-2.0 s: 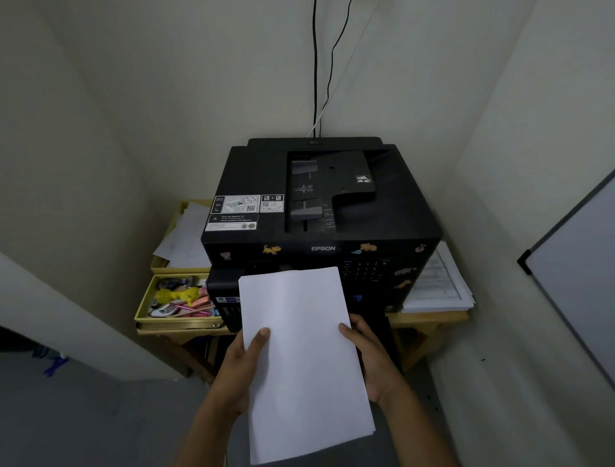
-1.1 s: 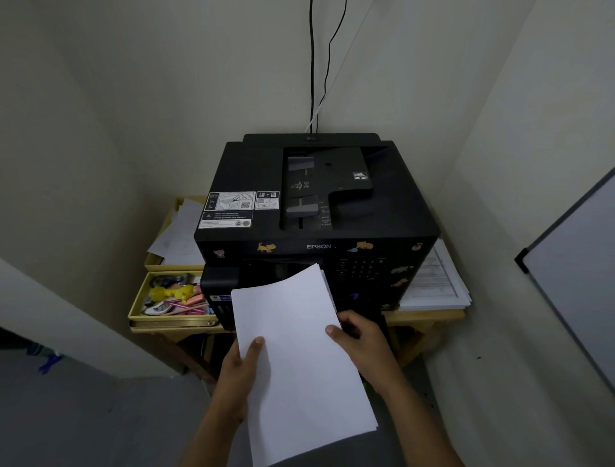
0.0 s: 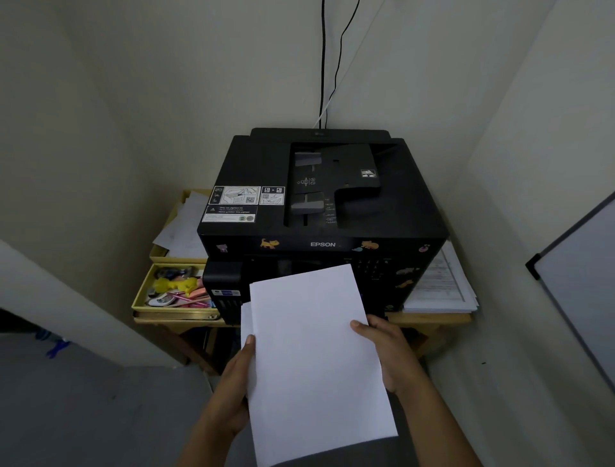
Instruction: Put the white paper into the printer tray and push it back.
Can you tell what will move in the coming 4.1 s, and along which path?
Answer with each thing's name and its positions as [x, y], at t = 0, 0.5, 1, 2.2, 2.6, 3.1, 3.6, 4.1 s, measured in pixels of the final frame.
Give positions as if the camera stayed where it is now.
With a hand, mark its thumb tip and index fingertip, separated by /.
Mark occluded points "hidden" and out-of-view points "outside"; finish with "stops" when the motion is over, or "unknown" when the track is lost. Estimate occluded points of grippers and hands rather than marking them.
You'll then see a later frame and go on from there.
stack of white paper: [319, 360] [320, 367] [326, 377] [339, 375] [343, 375] [336, 371] [329, 358] [329, 348]
stack of white paper: [246, 323] [250, 368] [261, 383] [247, 375] [242, 381] [229, 385] [227, 387] [236, 394]
left hand: [255, 339]/[270, 337] [248, 338]/[257, 338] [267, 348]/[267, 347] [228, 337]/[227, 333] [212, 348]/[213, 348] [195, 355]/[200, 361] [195, 360]/[200, 362] [206, 374]/[218, 370]
right hand: [351, 323]/[344, 314] [352, 328]/[347, 317] [361, 338]/[366, 324] [371, 351]/[372, 334] [370, 350]/[370, 335] [356, 344]/[354, 333] [350, 328]/[350, 321] [352, 322]/[355, 316]

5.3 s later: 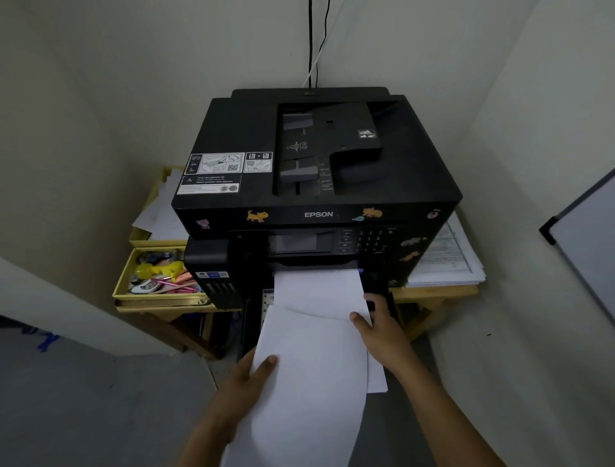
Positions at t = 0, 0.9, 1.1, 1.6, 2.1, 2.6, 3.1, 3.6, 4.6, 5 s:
stack of white paper: [325, 303] [329, 286] [328, 281] [334, 275] [323, 281] [328, 278] [329, 285] [331, 305] [314, 300] [317, 297]
stack of white paper: [303, 390] [297, 370] [298, 362] [298, 345] [296, 359] [301, 354] [291, 368] [260, 362] [234, 371] [246, 375]
left hand: [271, 351]/[272, 344] [267, 328]/[270, 331] [268, 322]/[271, 325] [270, 305]/[272, 306] [269, 317]/[271, 320] [268, 316]/[273, 323] [263, 322]/[264, 332] [228, 332]/[234, 335] [204, 331]/[215, 329] [220, 332]/[231, 332]
right hand: [353, 312]/[363, 295] [361, 307]/[363, 293] [359, 301]/[362, 287] [357, 289]/[360, 275] [361, 303]/[358, 300] [362, 301]/[360, 293] [353, 320]/[359, 295] [344, 326]/[358, 298] [307, 333]/[317, 316] [306, 330]/[318, 318]

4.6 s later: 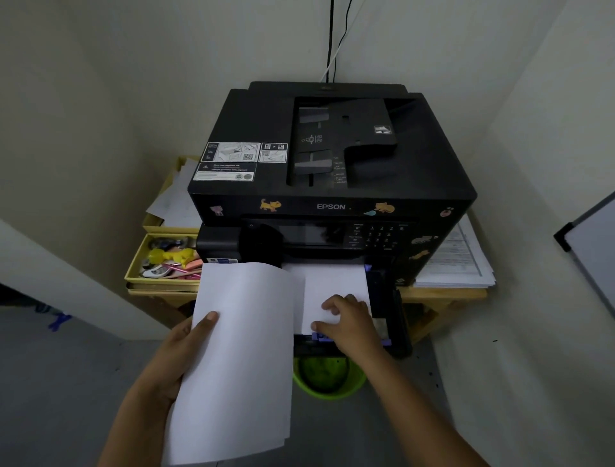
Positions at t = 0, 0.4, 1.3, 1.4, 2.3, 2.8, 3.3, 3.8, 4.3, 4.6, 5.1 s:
stack of white paper: [322, 293] [325, 290] [327, 300] [327, 300] [327, 300] [327, 300] [325, 289] [324, 272] [323, 266] [335, 267] [342, 266]
stack of white paper: [240, 356] [252, 361] [246, 384] [251, 384] [289, 379] [300, 376] [302, 348] [298, 310] [302, 293] [303, 291] [307, 287]
black printer paper tray: [322, 323] [322, 323] [328, 322] [329, 321] [327, 322] [327, 323] [326, 309] [325, 284] [326, 274] [335, 272] [346, 273]
left hand: [214, 315]/[224, 314] [228, 317]/[239, 318] [217, 352]/[226, 356] [228, 355]/[236, 359] [282, 371]/[285, 361] [289, 362]/[294, 341] [288, 339]/[295, 320] [286, 304]/[287, 286] [287, 290]/[286, 288] [288, 289]/[291, 284] [290, 283]/[289, 283]
right hand: [313, 325]/[324, 309] [312, 322]/[324, 311] [349, 355]/[356, 341] [351, 355]/[358, 341] [366, 359]/[376, 340] [356, 358]/[367, 344] [358, 337]/[365, 326] [353, 302]/[367, 288] [356, 284]/[372, 286] [364, 283]/[370, 283] [365, 282]/[370, 282]

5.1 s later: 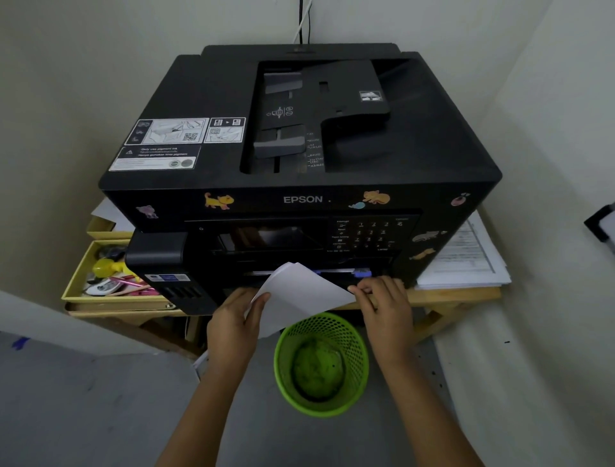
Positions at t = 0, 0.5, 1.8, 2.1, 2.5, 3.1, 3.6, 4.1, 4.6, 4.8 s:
stack of white paper: [283, 300] [291, 291] [155, 126] outside outside outside [143, 1] [202, 92] [295, 294] [318, 348]
black printer paper tray: [332, 280] [343, 264] hidden [285, 273] stops
left hand: [261, 297]/[261, 296] [265, 283]/[266, 280] outside/[24, 79] outside outside outside [63, 1]/outside [108, 66]/[106, 50] [230, 272]/[234, 257] [266, 323]/[261, 307]
right hand: [355, 290]/[362, 290] [354, 276]/[368, 282] [281, 150]/[278, 118] outside [215, 4]/outside [204, 3]/outside [216, 12]/outside [274, 86]/[290, 45] [352, 287]/[360, 237] [367, 329]/[386, 291]

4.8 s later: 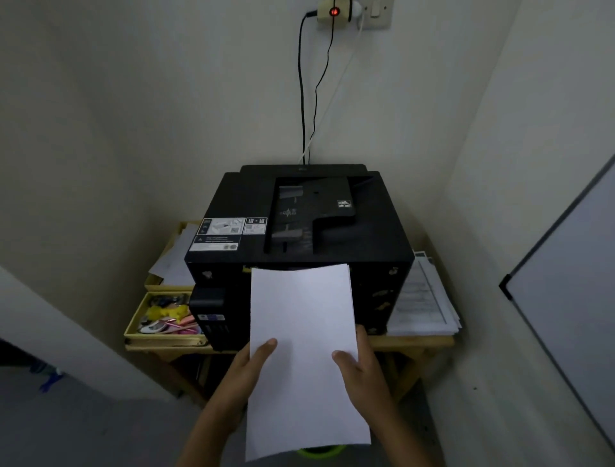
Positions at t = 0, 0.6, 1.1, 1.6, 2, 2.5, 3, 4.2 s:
stack of white paper: [304, 356] [267, 411] [285, 411] [284, 405] [281, 402] [292, 398] [285, 390] [262, 406]
black printer paper tray: [288, 327] [288, 327] [288, 327] [288, 327] [288, 327] [288, 327] [300, 324] [297, 335]
left hand: [275, 338]/[272, 333] [241, 401]/[234, 398] [264, 396]/[264, 404] [266, 388]/[263, 392] [264, 388]/[262, 392] [274, 393]/[276, 388] [266, 358]/[271, 362] [250, 373]/[255, 375]
right hand: [333, 347]/[342, 323] [334, 362]/[329, 365] [325, 334]/[322, 338] [317, 324]/[316, 331] [314, 333]/[318, 334] [312, 338]/[314, 341] [310, 323]/[314, 332] [307, 338]/[308, 343]

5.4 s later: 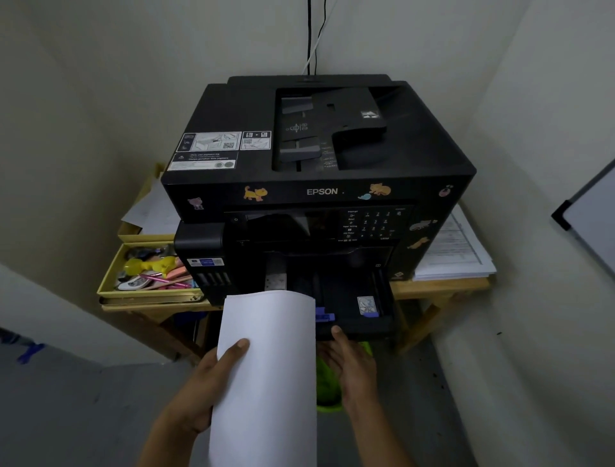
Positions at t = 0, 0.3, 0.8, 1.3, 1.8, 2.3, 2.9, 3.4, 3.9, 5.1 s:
stack of white paper: [266, 380] [270, 378] [276, 375] [278, 370] [293, 331] [302, 271] outside [212, 46] [253, 140] [329, 381]
black printer paper tray: [321, 300] [323, 306] [329, 312] [332, 317] [311, 299] stops
left hand: [246, 343]/[257, 342] [249, 339]/[258, 337] [255, 334]/[265, 331] [257, 330]/[270, 330] [260, 282]/[267, 280] [247, 248]/[259, 245] outside [147, 28]/[158, 62] [190, 105]/[201, 124] [293, 347]/[291, 353]
right hand: [331, 332]/[329, 335] [333, 344]/[331, 345] [332, 350]/[331, 350] [335, 355]/[327, 373] [341, 323]/[337, 318] [359, 281]/[359, 268] [276, 23]/[283, 27] [267, 57]/[275, 47] [306, 122]/[305, 104] [362, 358]/[375, 322]

